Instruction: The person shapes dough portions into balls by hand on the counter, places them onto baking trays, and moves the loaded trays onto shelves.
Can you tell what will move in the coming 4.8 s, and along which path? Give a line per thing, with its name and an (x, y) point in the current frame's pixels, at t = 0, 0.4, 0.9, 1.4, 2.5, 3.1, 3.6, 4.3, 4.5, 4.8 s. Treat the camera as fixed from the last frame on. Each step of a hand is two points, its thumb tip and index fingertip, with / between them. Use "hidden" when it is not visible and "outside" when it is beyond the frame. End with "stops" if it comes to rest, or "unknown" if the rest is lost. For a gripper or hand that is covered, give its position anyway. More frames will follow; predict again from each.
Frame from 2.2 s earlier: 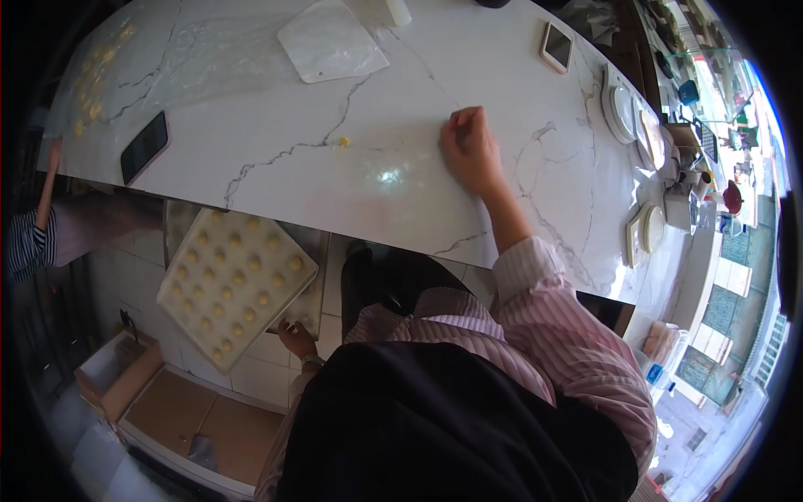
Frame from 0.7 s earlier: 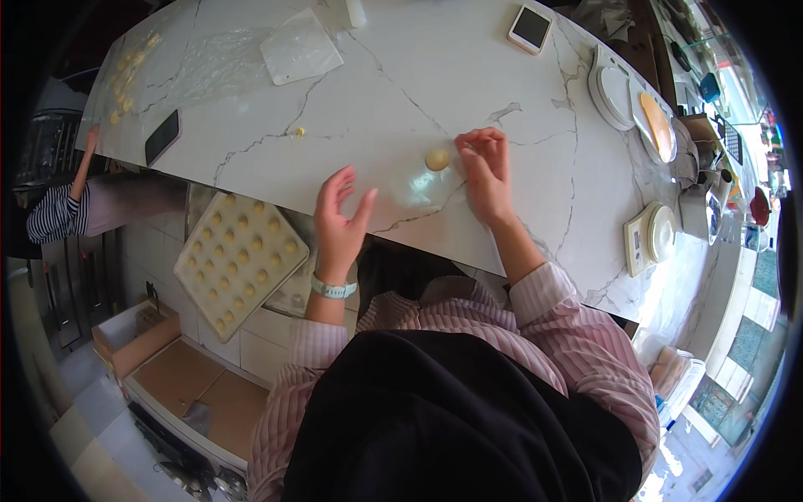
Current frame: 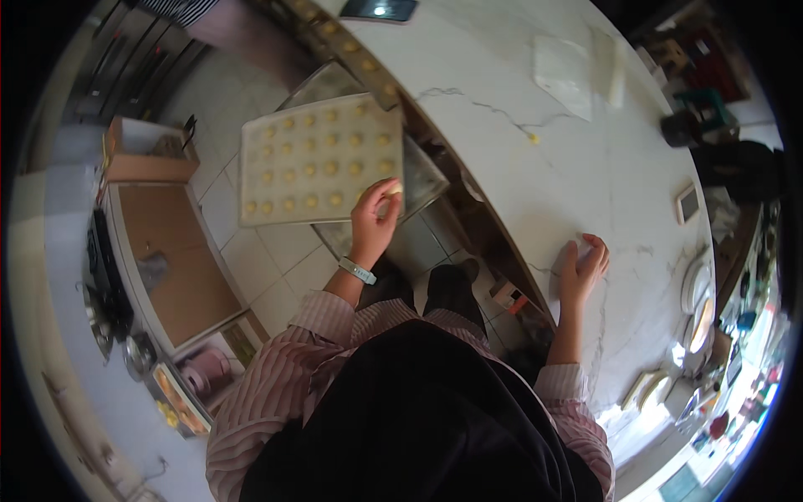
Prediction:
yellow dough ball: (395, 190) (253, 212) (261, 186) hidden hidden hidden hidden hidden hidden (257, 182)
yellow dough ball: hidden hidden hidden hidden hidden hidden outside (533, 100) (539, 169) (628, 241)
yellow dough ball: hidden hidden hidden hidden hidden hidden outside (485, 86) (499, 154) (548, 182)
left hand: (398, 195)/(393, 178) (256, 208)/(250, 206) (264, 190)/(255, 181) (259, 75)/(251, 69) outside outside outside (522, 93)/(527, 94) (533, 156)/(541, 155) (545, 177)/(561, 148)
right hand: (576, 241)/(584, 235) (546, 214)/(565, 212) (561, 226)/(578, 224) (535, 224)/(553, 220) (521, 234)/(524, 223) (520, 247)/(523, 238) (511, 240)/(514, 232) (532, 167)/(559, 157) (527, 175)/(545, 159) (618, 239)/(633, 240)

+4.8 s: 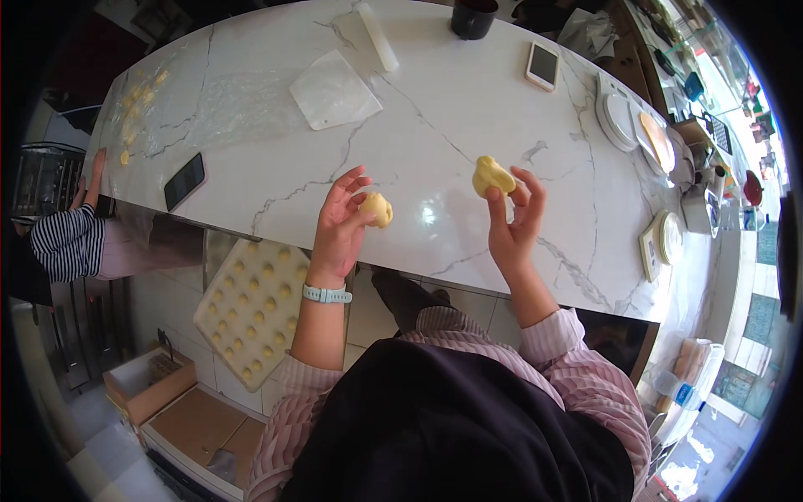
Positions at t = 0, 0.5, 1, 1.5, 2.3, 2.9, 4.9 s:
yellow dough ball: (492, 178) (457, 238) (491, 215) (499, 208) (511, 197) (483, 209) (353, 364)
left hand: (372, 206)/(366, 168) (361, 282)/(341, 265) (371, 381)/(366, 375) (372, 374)/(367, 370) (363, 370)/(360, 366) (362, 352)/(359, 347) (355, 360)/(348, 351)
right hand: (480, 188)/(496, 172) (446, 239)/(450, 225) (476, 212)/(485, 199) (515, 172)/(524, 166) (507, 187)/(516, 179) (484, 205)/(505, 162) (426, 176)/(435, 163)

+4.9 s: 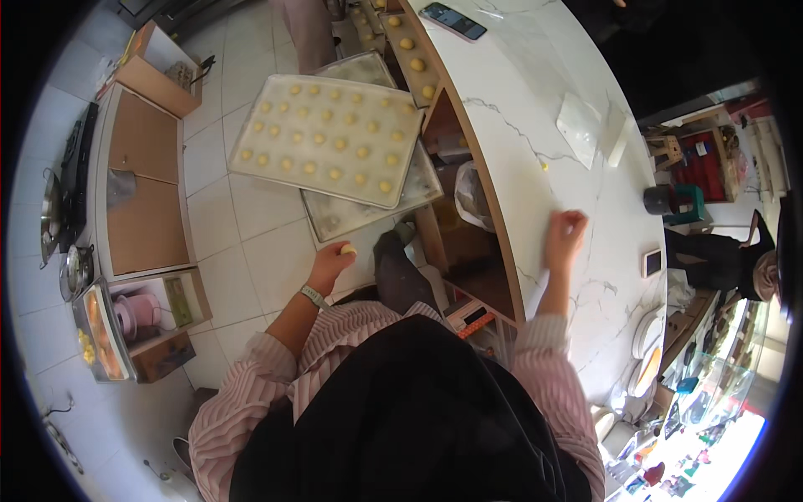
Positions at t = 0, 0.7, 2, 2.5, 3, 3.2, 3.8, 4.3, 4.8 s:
yellow dough ball: (348, 251) (340, 183) (489, 101) stops
yellow dough ball: hidden hidden hidden hidden (561, 227) (576, 238) (578, 258) (561, 239) (537, 254)
left hand: (354, 251)/(352, 240) (350, 182)/(344, 173) (375, 225)/(376, 220) (331, 263)/(330, 259) (329, 260)/(326, 255) (328, 264)/(325, 260) (334, 273)/(331, 267) (328, 261)/(327, 256) (326, 260)/(324, 254)
right hand: (558, 222)/(569, 223) (583, 248)/(591, 254) (573, 204)/(583, 207) (564, 212)/(573, 213) (558, 215)/(571, 211) (567, 234)/(593, 230) (577, 242)/(586, 235) (557, 245)/(592, 235) (542, 241)/(557, 231)

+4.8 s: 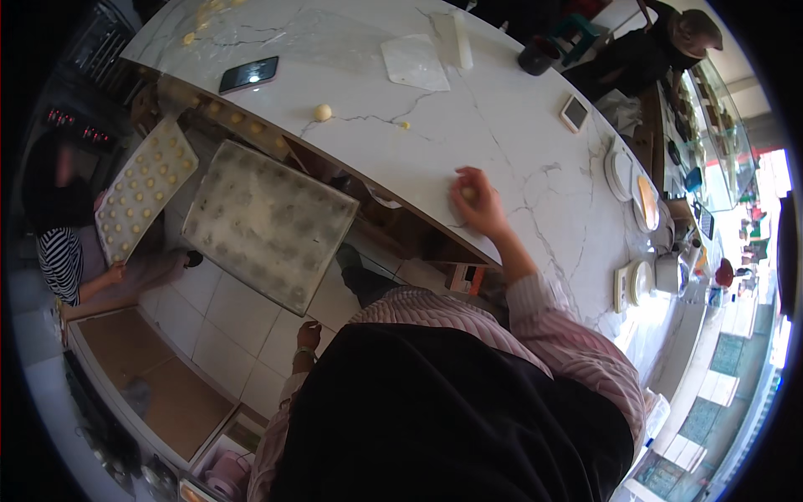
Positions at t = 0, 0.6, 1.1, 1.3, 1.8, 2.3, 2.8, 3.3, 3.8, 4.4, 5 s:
yellow dough ball: (469, 195) (510, 180) (486, 183) (488, 182) (481, 208) (488, 196) stops
left hand: (319, 321)/(314, 318) (322, 305)/(319, 302) (317, 321)/(313, 319) (317, 321)/(314, 318) (312, 325)/(309, 322) (308, 331)/(304, 327) (304, 375)/(301, 372) (329, 335)/(326, 331) (334, 347)/(327, 341) (333, 337)/(327, 331) (331, 337)/(325, 334)
right hand: (463, 182)/(470, 163) (499, 167)/(508, 157) (491, 187)/(501, 160) (486, 189)/(503, 161) (471, 201)/(478, 183) (477, 206)/(505, 173) (548, 302)/(561, 276) (541, 300)/(559, 277) (558, 296)/(573, 275) (548, 299)/(566, 278) (549, 301)/(567, 279)

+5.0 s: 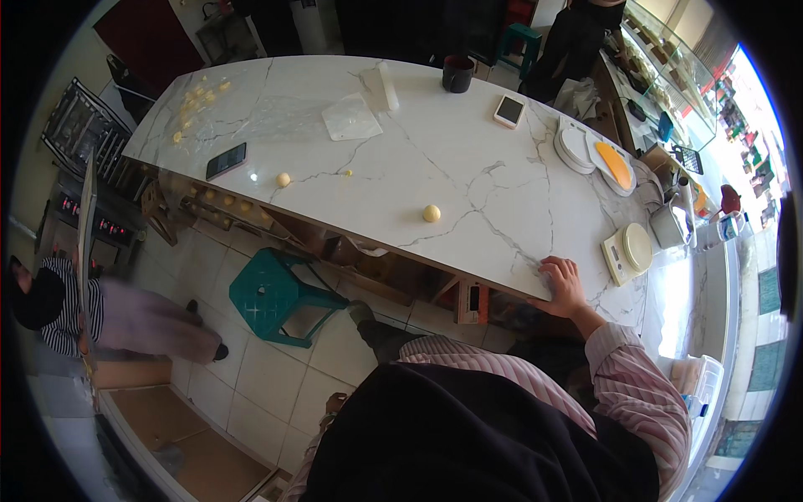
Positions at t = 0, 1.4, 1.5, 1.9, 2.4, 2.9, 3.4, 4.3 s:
right hand: (537, 296)/(546, 267) (534, 298)/(544, 267) (537, 296)/(546, 265) (536, 301)/(545, 271) (529, 297)/(539, 268) (531, 289)/(539, 257) (559, 42)/(544, 40) (535, 75)/(532, 78)

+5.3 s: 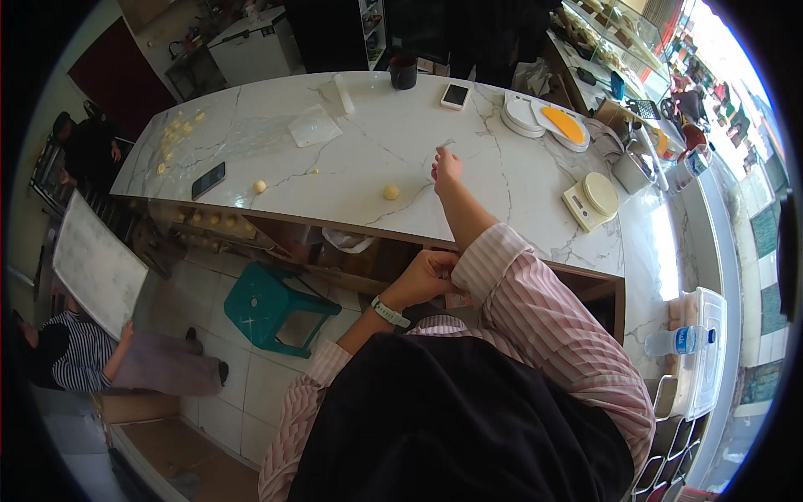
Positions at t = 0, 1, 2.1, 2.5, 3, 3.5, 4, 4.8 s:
left hand: (463, 287)/(472, 269) (460, 283)/(463, 282) (481, 271)/(495, 255) unknown
right hand: (439, 145)/(439, 151) (444, 165)/(448, 167) (445, 105)/(444, 106) (456, 117)/(457, 118) (479, 131)/(480, 134) (478, 128)/(478, 130) (493, 74)/(492, 77) unknown

